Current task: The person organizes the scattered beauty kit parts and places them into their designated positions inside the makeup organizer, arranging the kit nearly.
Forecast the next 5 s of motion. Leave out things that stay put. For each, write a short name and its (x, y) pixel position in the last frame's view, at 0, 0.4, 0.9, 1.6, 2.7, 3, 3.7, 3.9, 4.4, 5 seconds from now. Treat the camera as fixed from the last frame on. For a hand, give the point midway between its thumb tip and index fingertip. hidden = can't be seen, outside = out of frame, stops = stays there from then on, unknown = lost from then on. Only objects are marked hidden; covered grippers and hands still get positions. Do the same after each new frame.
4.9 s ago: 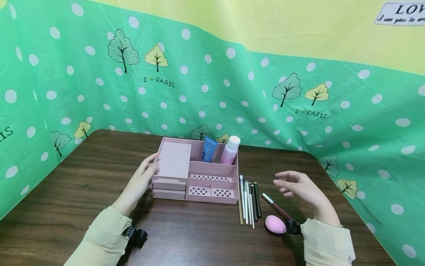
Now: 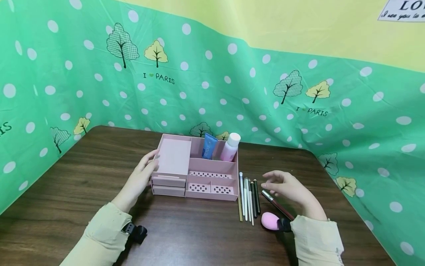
red lip gloss tube with silver cap: (278, 205) (278, 205) (278, 205) (278, 205) (278, 205) (278, 205) (279, 208) (280, 207) (279, 202) (277, 194)
right hand: (270, 183) (270, 180) (274, 183) (283, 187) (283, 200) (284, 201) (285, 210) (286, 209) (284, 203) (281, 194)

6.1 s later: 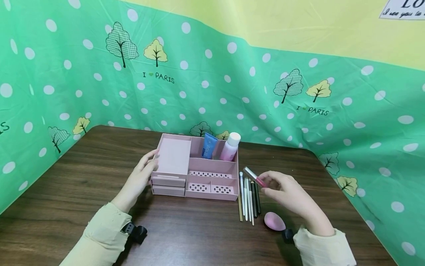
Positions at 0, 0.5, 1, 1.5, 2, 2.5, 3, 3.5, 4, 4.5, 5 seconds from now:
red lip gloss tube with silver cap: (265, 185) (260, 184) (255, 184) (249, 185) (246, 185) (241, 185) (236, 182) (229, 176) (222, 172) (217, 171) (212, 172)
right hand: (267, 187) (261, 185) (256, 185) (251, 186) (248, 186) (243, 186) (239, 183) (234, 178) (228, 174) (222, 173) (217, 174)

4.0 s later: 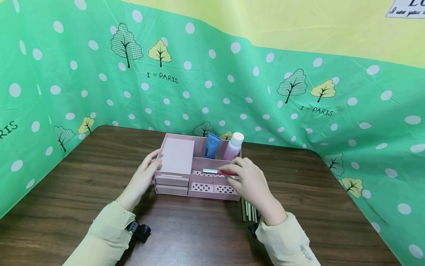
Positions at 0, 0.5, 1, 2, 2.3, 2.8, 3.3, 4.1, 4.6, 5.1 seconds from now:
red lip gloss tube with silver cap: (225, 172) (220, 171) (215, 172) (214, 171) (214, 171) hidden hidden hidden hidden hidden
right hand: (231, 174) (225, 173) (220, 174) (220, 172) (221, 172) (222, 175) (220, 174) (217, 173) (219, 179) (227, 188)

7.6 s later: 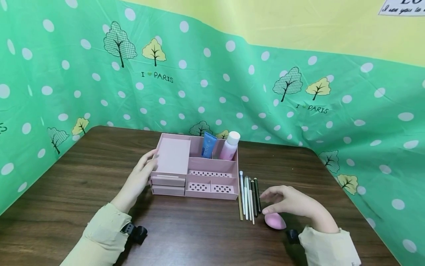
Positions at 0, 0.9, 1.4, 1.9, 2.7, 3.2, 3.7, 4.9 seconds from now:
pink egg-shaped makeup sponge: (275, 221) (275, 222) (274, 224) (272, 222) (265, 217) (259, 214) (257, 210) (253, 197)
right hand: (269, 207) (273, 221) (273, 226) (272, 225) (264, 220) (258, 217) (255, 211) (252, 197)

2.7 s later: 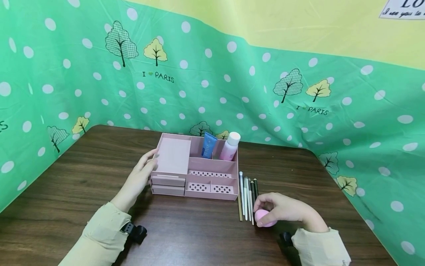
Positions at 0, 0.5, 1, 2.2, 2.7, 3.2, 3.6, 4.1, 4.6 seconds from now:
pink egg-shaped makeup sponge: (265, 218) (259, 214) (257, 211) (253, 197) (251, 194) (251, 192) (249, 190) (243, 187) (233, 183)
right hand: (264, 221) (258, 217) (255, 211) (251, 198) (251, 194) (250, 191) (249, 190) (244, 188) (235, 184)

